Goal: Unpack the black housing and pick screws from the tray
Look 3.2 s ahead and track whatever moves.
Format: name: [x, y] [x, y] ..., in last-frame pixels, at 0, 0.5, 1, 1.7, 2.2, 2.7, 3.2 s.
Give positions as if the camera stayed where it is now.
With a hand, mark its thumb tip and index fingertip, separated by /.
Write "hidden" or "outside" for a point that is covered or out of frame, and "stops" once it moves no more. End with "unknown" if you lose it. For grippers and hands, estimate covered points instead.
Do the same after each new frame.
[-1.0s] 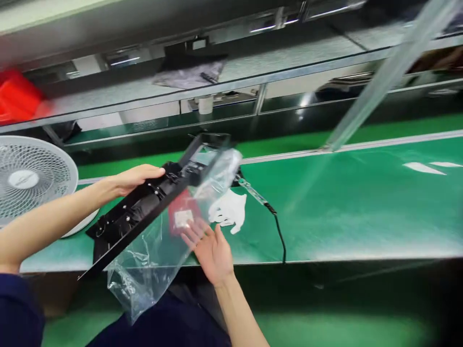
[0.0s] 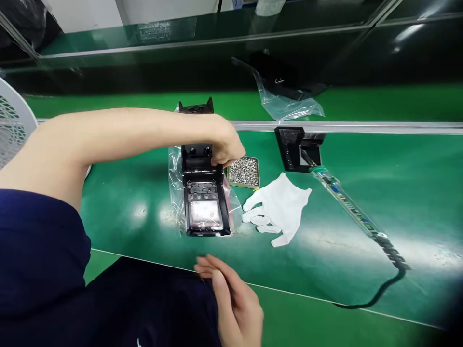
black plastic housing: [202, 172] [207, 164] [208, 168] [203, 157] [206, 161] stops
pinch of small silver screws: hidden hidden hidden hidden hidden [244, 162] [270, 187]
left hand: [215, 158]/[220, 167] [215, 153]/[217, 164] [214, 159]/[218, 168] [198, 173]/[212, 160] [217, 257]/[219, 250] [203, 210]/[209, 208] [202, 206]/[211, 203]
right hand: [215, 264]/[205, 248] [185, 215]/[205, 198] [189, 221]/[209, 202] [232, 191]/[234, 180] [246, 172]/[239, 171] [245, 158]/[245, 161] [276, 188]/[269, 185]

